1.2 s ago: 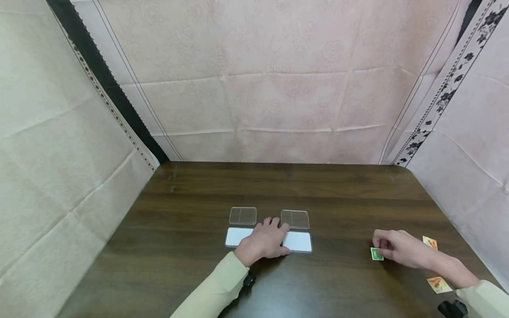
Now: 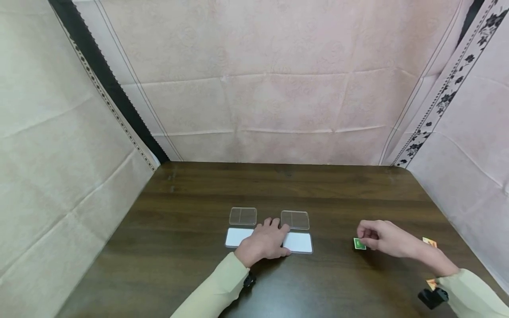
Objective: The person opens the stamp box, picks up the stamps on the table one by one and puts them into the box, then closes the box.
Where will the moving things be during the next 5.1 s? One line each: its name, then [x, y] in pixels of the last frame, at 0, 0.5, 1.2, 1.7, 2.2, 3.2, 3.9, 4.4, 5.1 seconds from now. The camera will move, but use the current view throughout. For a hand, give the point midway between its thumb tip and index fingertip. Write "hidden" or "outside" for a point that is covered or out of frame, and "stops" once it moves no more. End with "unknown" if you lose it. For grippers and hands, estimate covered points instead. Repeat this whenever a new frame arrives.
green stamp: [360, 244] [348, 241] [337, 240] [323, 240] [313, 240] [305, 242] stops
right hand: [359, 241] [348, 239] [337, 237] [323, 238] [313, 237] [303, 238] [301, 240] [301, 240] [313, 240]

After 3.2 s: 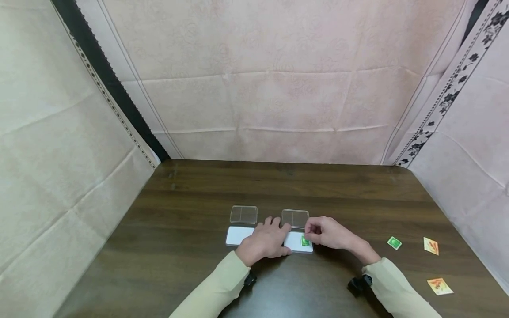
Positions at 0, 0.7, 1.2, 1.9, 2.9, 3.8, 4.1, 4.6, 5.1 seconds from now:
right hand: [304, 238] [302, 239] [302, 239] [314, 240] [336, 232] [364, 228] [374, 231] [386, 236] [391, 241]

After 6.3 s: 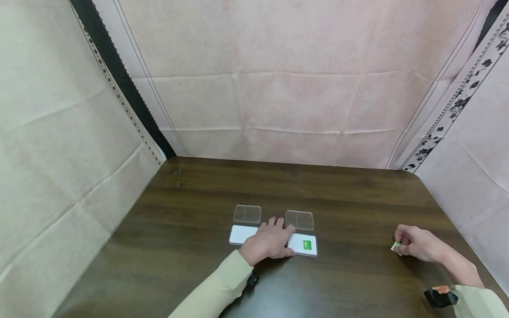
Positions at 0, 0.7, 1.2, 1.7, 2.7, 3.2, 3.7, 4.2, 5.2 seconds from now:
green stamp: [396, 247] [395, 239] [390, 228] [383, 221] [351, 215] [334, 219] [321, 222] [311, 228] [297, 240]
right hand: [394, 248] [393, 239] [389, 228] [379, 218] [349, 211] [334, 216] [320, 220] [310, 226] [296, 238]

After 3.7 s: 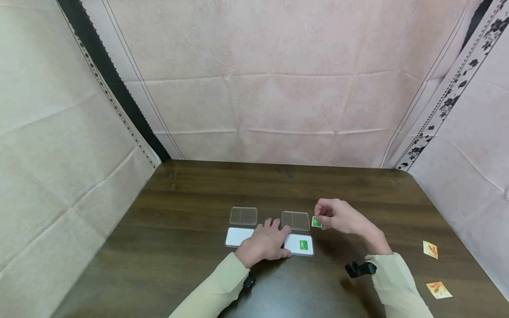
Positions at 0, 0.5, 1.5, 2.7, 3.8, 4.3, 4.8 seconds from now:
green stamp: [317, 222] [306, 228] [293, 241] [291, 243] stops
right hand: [316, 220] [305, 226] [292, 239] [289, 240] [290, 240] [296, 235] [309, 233]

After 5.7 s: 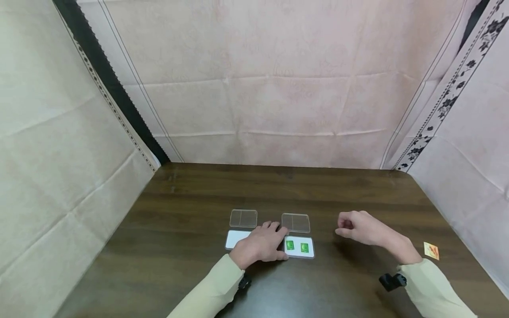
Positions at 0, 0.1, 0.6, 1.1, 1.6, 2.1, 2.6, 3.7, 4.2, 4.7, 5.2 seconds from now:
left hand: [286, 246] [285, 246] [283, 244] [272, 238] [258, 236] [244, 237] [234, 238] [230, 240] stops
right hand: [336, 232] [340, 231] [361, 234] [376, 233] [389, 235] [400, 235] [406, 236] [422, 245] [425, 249] unknown

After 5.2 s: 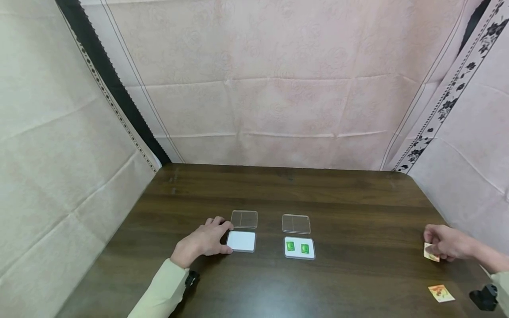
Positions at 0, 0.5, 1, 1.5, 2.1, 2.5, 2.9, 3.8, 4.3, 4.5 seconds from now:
orange and yellow stamp: [431, 252] [430, 248] [420, 243] [405, 238] [383, 235] [370, 233] [360, 230] [336, 234] [323, 230] [315, 229]
right hand: [426, 248] [423, 244] [412, 238] [397, 233] [376, 229] [363, 227] [354, 226] [330, 229] [316, 225] [309, 225]

